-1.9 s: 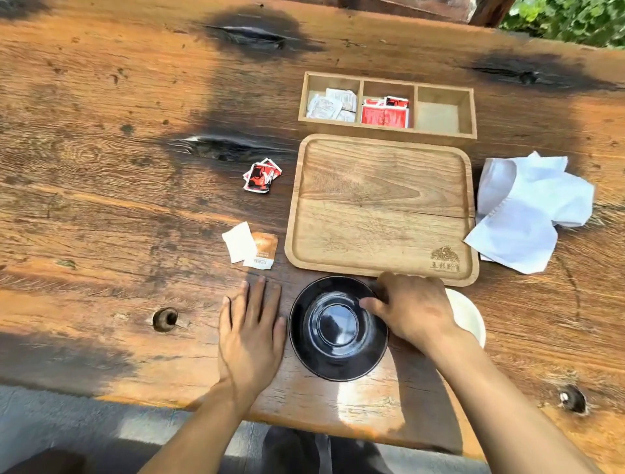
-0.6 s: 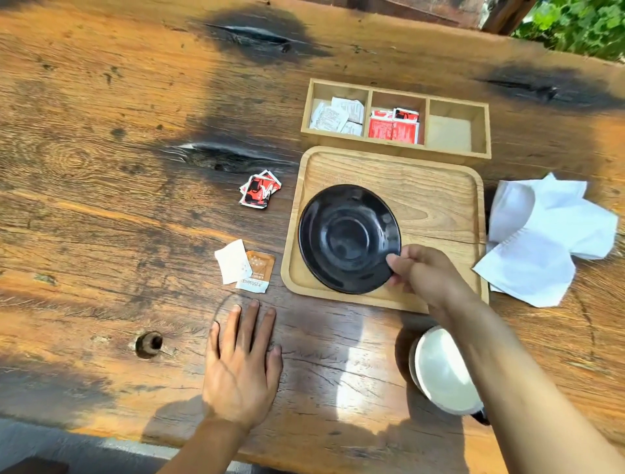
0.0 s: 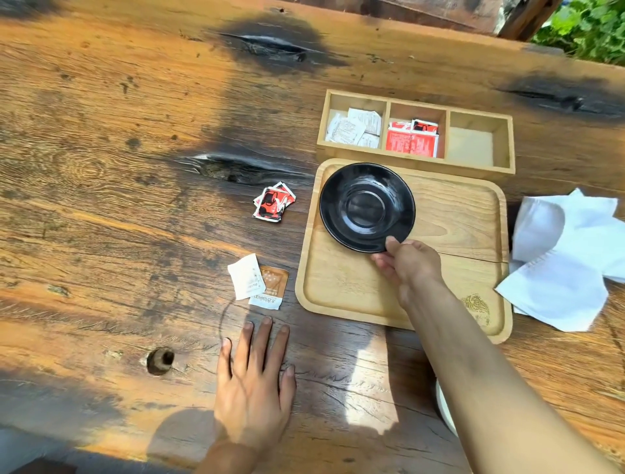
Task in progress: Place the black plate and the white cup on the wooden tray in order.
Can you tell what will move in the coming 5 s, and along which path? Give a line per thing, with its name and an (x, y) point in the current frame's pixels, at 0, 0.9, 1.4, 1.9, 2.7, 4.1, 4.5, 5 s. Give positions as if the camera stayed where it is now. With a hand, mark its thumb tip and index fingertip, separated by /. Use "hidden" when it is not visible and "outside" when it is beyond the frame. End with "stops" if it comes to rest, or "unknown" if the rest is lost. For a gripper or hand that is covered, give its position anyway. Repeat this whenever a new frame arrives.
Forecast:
white cup with black handle: (449, 406) (449, 406) (449, 406) (478, 402) (475, 408) (376, 210) (375, 203) (376, 203)
right hand: (389, 241)/(401, 244) (393, 260)/(387, 258) (506, 373)/(494, 367) (508, 443)/(521, 449) (470, 453)/(459, 470) (380, 234)/(381, 254) (376, 229)/(376, 248) (376, 232)/(373, 249)

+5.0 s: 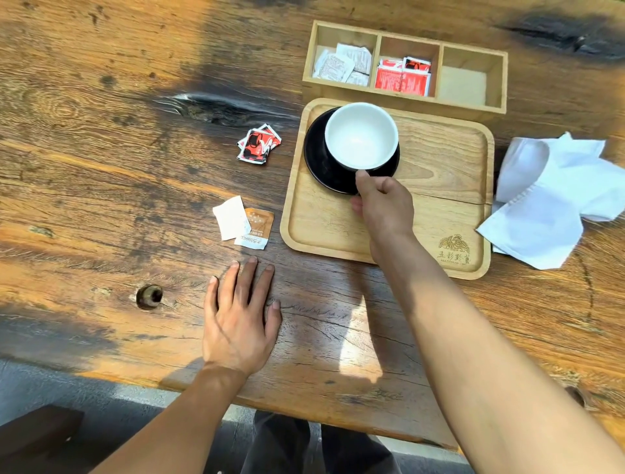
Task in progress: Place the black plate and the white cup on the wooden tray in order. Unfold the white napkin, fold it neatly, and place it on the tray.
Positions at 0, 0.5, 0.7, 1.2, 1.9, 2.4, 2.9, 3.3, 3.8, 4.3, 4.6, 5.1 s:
white cloth napkin: (549, 197) (549, 197) (549, 197) (549, 197) (549, 197) (549, 197) (539, 195) (525, 193) (517, 193) (515, 186) (545, 171) outside
left hand: (271, 300)/(264, 269) (271, 303)/(264, 270) (271, 303)/(263, 270) (278, 303)/(269, 272) (481, 245)/(473, 214) (523, 226)/(485, 214) (484, 215)/(484, 217) (473, 207)/(475, 206) (465, 212)/(473, 210) (433, 189)/(432, 184) (419, 168)/(420, 168) (367, 5)/(367, 8)
right hand: (361, 168)/(358, 186) (384, 198)/(382, 200) (400, 226)/(412, 214) (481, 255)/(508, 233) (583, 219)/(609, 193) (614, 166)/outside (589, 141)/(603, 134) (572, 160)/(573, 166) (569, 159)/(581, 161) outside outside outside

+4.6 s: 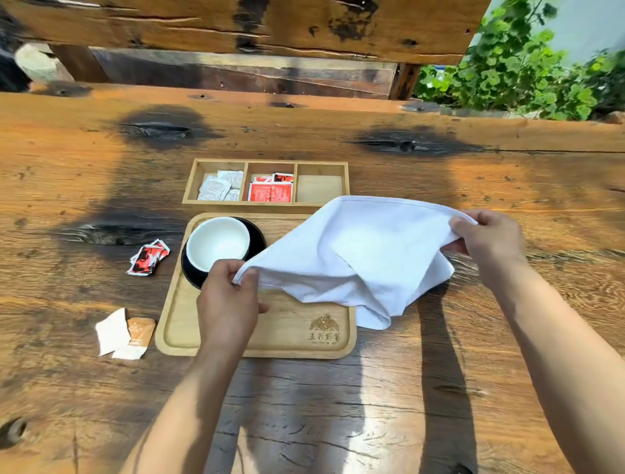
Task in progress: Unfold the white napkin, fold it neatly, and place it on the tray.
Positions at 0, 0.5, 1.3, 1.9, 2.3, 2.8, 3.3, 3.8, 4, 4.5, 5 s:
white cloth napkin: (359, 254) (310, 245) (174, 149) (121, 77) (191, 285) (208, 424) (228, 426) (244, 403) (245, 400) stops
left hand: (247, 269)/(248, 268) (89, 194)/(85, 197) outside outside outside (24, 401)/(24, 421) (79, 368)/(76, 374) (115, 335)/(114, 345) (119, 339)/(114, 348) (118, 342)/(100, 348) (119, 342)/(115, 342)
right hand: (454, 220)/(451, 219) (539, 166)/(546, 175) outside outside/(531, 15) (432, 267)/(412, 273) (386, 419)/(381, 421) (382, 383)/(386, 396) (376, 337)/(375, 352) (373, 330)/(373, 345) (350, 334)/(362, 340) (354, 335)/(363, 336)

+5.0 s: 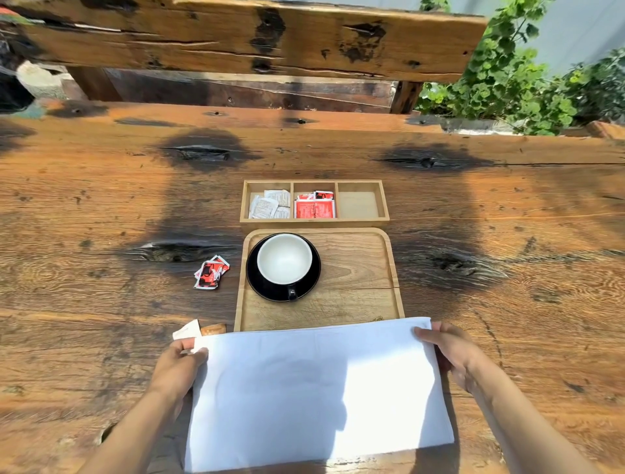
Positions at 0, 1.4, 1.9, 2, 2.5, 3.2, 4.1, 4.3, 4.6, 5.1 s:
white cloth napkin: (318, 393) (290, 353) (250, 299) (250, 292) (311, 279) (315, 293) (313, 310) (311, 320) stops
left hand: (204, 350)/(203, 349) (153, 293)/(160, 304) (123, 145)/(142, 160) (161, 130)/(176, 139) (355, 153)/(342, 138) (255, 369)/(262, 372) (282, 392)/(278, 385) (275, 402)/(266, 398) (263, 393)/(266, 378) (254, 420)/(263, 376)
right hand: (410, 333)/(414, 334) (422, 334)/(426, 339) (373, 368)/(375, 368) (361, 372)/(368, 376) (355, 381)/(370, 394) (355, 382)/(370, 386) (364, 389)/(375, 395) (363, 399)/(372, 401) (372, 405)/(366, 385) (391, 371)/(390, 374)

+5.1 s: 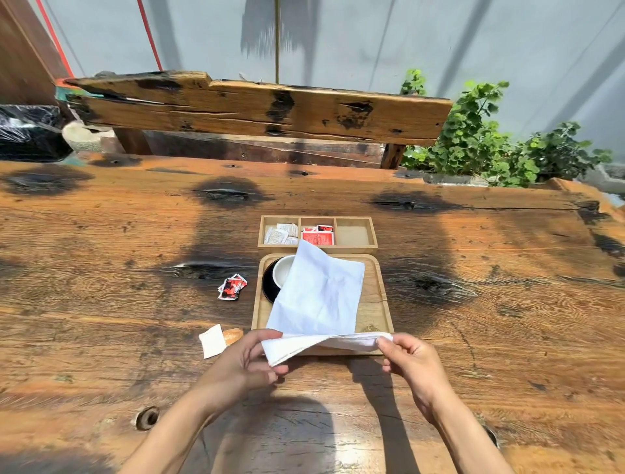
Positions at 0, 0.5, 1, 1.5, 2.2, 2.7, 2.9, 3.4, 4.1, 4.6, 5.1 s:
white cloth napkin: (320, 308) (336, 327) (344, 389) (343, 378) (337, 373) (330, 371) (321, 370) (324, 301) (317, 396) stops
left hand: (275, 379)/(282, 346) (282, 341)/(270, 369) (294, 389)/(304, 408) (296, 343)/(288, 360) (297, 327)/(293, 325) (311, 326)/(308, 333) (299, 326)/(299, 329) (279, 273)/(283, 280) (271, 380)/(279, 385) (267, 380)/(273, 392) (263, 373)/(269, 386)
right hand: (377, 343)/(377, 348) (386, 334)/(384, 346) (384, 372)/(385, 378) (383, 339)/(388, 349) (373, 322)/(380, 329) (359, 337)/(375, 330) (354, 338)/(359, 342) (371, 280)/(365, 285) (356, 381)/(368, 392) (350, 372)/(358, 383) (350, 367)/(357, 379)

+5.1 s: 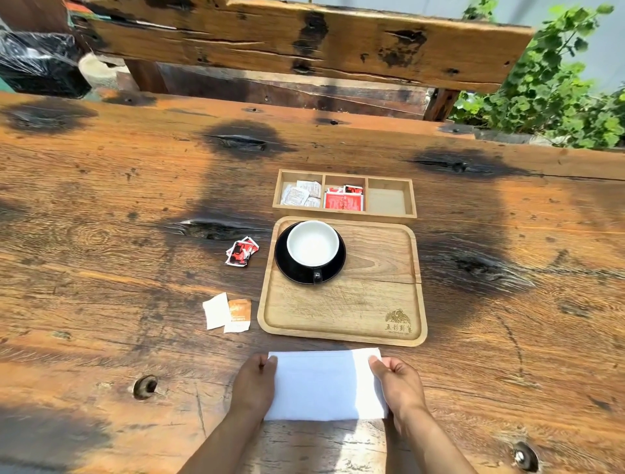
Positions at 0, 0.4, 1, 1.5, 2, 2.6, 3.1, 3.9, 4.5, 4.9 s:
white cloth napkin: (325, 385) (325, 385) (314, 395) (309, 383) (351, 352) (358, 339) (360, 339) (365, 344) (360, 389) (353, 410)
left hand: (269, 354)/(275, 369) (264, 353)/(266, 365) (272, 364)/(269, 374) (274, 332)/(270, 343) (364, 285)/(360, 287) (360, 285)/(364, 284) (331, 370)/(320, 352) (340, 361)/(341, 368) (334, 375)/(333, 392) (328, 374)/(326, 393)
right hand: (370, 358)/(377, 373) (376, 351)/(382, 360) (353, 369)/(367, 371) (347, 372)/(350, 366) (366, 401)/(370, 401) (364, 383)/(366, 391) (368, 384)/(367, 385) (388, 373)/(387, 383) (377, 387)/(378, 405) (375, 391)/(379, 412)

